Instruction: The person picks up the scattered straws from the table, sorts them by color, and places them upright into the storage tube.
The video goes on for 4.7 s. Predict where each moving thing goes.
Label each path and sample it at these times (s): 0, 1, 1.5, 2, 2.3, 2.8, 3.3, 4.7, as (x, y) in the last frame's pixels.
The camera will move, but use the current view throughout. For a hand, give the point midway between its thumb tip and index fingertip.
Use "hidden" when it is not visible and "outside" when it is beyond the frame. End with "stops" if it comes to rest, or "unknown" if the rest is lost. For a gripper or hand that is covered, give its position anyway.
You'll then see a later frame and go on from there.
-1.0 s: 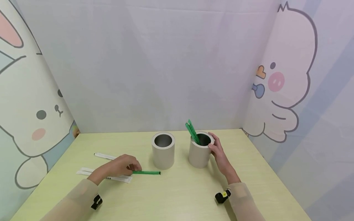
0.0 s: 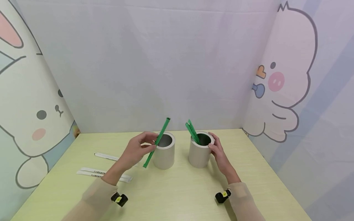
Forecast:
green wrapped straw: (157, 142) (185, 116) (189, 124) (195, 136) stops
left hand: (157, 143) (185, 117) (189, 123) (190, 128) (187, 123) (165, 120) (146, 126) (128, 141)
right hand: (211, 139) (211, 139) (211, 139) (211, 139) (211, 139) (210, 139) (212, 134) (176, 138)

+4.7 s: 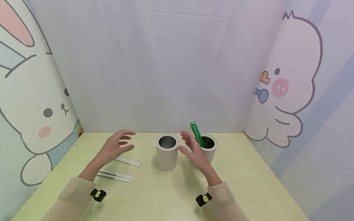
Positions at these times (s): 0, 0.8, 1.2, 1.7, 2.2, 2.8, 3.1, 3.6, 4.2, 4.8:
white wrapped straw: (122, 160) (122, 160) (122, 160) (122, 160) (122, 160) (120, 164) (122, 164) (125, 154) (142, 138) (155, 122)
left hand: (133, 141) (132, 145) (132, 147) (127, 154) (122, 163) (120, 166) (120, 166) (127, 156) (141, 137) (153, 121)

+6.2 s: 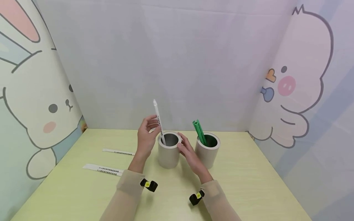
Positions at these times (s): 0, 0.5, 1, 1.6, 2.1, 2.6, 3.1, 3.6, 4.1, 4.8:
white wrapped straw: (160, 126) (163, 136) (172, 136) stops
white wrapped straw: (123, 153) (123, 153) (123, 153) (123, 153) (125, 156) (128, 153) (136, 137) (144, 124) (150, 117) (154, 117)
left hand: (158, 122) (156, 123) (139, 130) (126, 150) (123, 157) (126, 155) (133, 139) (142, 127) (149, 120) (154, 119)

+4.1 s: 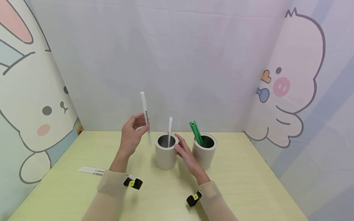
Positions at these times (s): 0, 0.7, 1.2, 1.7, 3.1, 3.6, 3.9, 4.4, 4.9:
white wrapped straw: (147, 118) (150, 118) (157, 126) (166, 138) stops
white wrapped straw: (102, 171) (102, 171) (102, 171) (102, 171) (102, 171) (102, 171) (109, 171) (113, 169) (124, 144)
left hand: (146, 121) (151, 120) (157, 127) (160, 128) (119, 160) (111, 172) (109, 172) (112, 168) (123, 144)

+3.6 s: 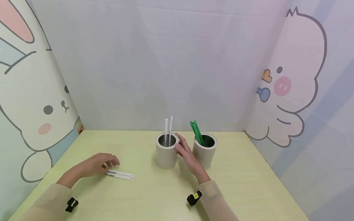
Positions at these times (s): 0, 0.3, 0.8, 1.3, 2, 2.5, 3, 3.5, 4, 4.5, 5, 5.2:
white wrapped straw: (110, 172) (110, 169) (114, 167) (125, 142) (142, 123) (152, 114) (158, 123) (160, 134) (165, 135) stops
left hand: (111, 171) (109, 172) (112, 167) (124, 143) (141, 123) (150, 114) (156, 122) (158, 127) (148, 129) (132, 148) (115, 172) (112, 178)

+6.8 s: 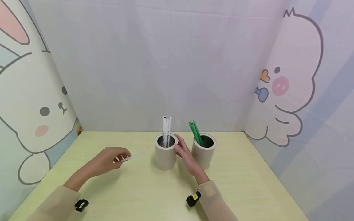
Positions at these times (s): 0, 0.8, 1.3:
white wrapped straw: (120, 161) (145, 136) (150, 119)
left hand: (124, 162) (146, 133) (148, 117)

